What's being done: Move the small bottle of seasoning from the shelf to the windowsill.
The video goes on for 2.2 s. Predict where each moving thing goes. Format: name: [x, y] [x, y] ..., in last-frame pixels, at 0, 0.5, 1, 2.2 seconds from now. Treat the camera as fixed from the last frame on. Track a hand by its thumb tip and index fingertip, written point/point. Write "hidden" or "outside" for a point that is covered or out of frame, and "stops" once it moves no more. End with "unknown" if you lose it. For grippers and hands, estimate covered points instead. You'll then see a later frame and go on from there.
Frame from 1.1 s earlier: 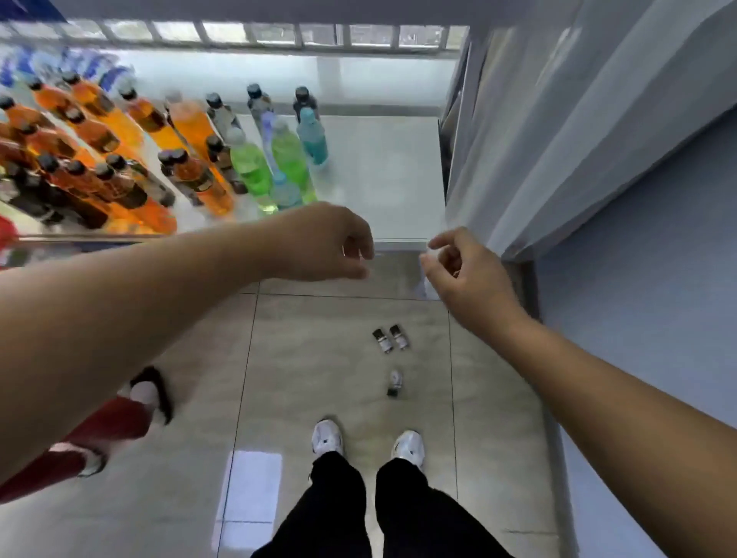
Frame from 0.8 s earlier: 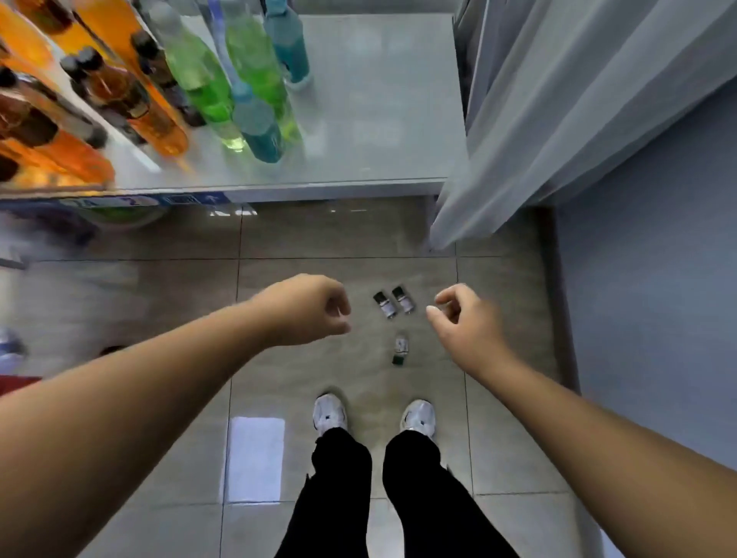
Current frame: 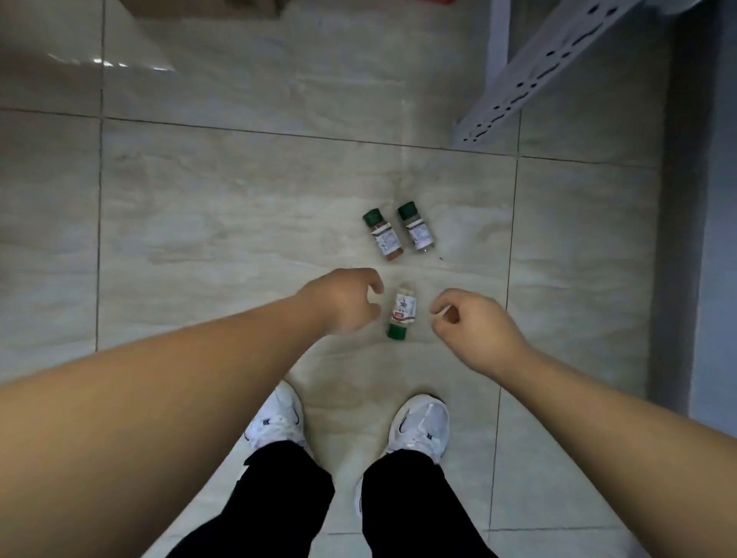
left hand: [381, 305]/[381, 290] [399, 273]/[400, 232] [380, 245]/[371, 243] unknown
right hand: [438, 319]/[431, 315] [410, 330]/[386, 304] [406, 318]/[386, 294] unknown

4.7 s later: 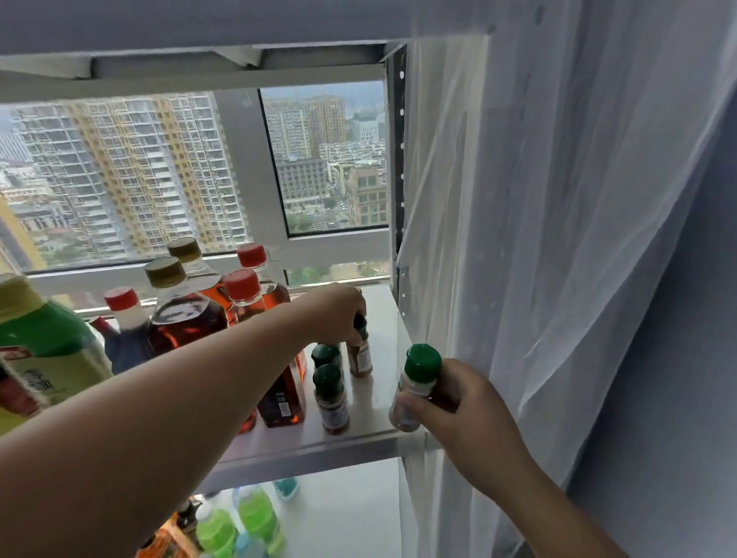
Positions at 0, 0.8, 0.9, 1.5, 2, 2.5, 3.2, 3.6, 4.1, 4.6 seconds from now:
bright green-capped jar of pale seasoning: [413, 388] [366, 374] [364, 373] stops
left hand: [359, 337]/[362, 315] [349, 286]/[351, 297] [346, 280]/[361, 280] [338, 343]/[346, 344] outside outside outside outside outside outside
right hand: [400, 396]/[407, 378] [354, 381]/[366, 375] [351, 380]/[366, 374] [385, 402]/[394, 374] outside/[362, 539] outside outside outside outside outside

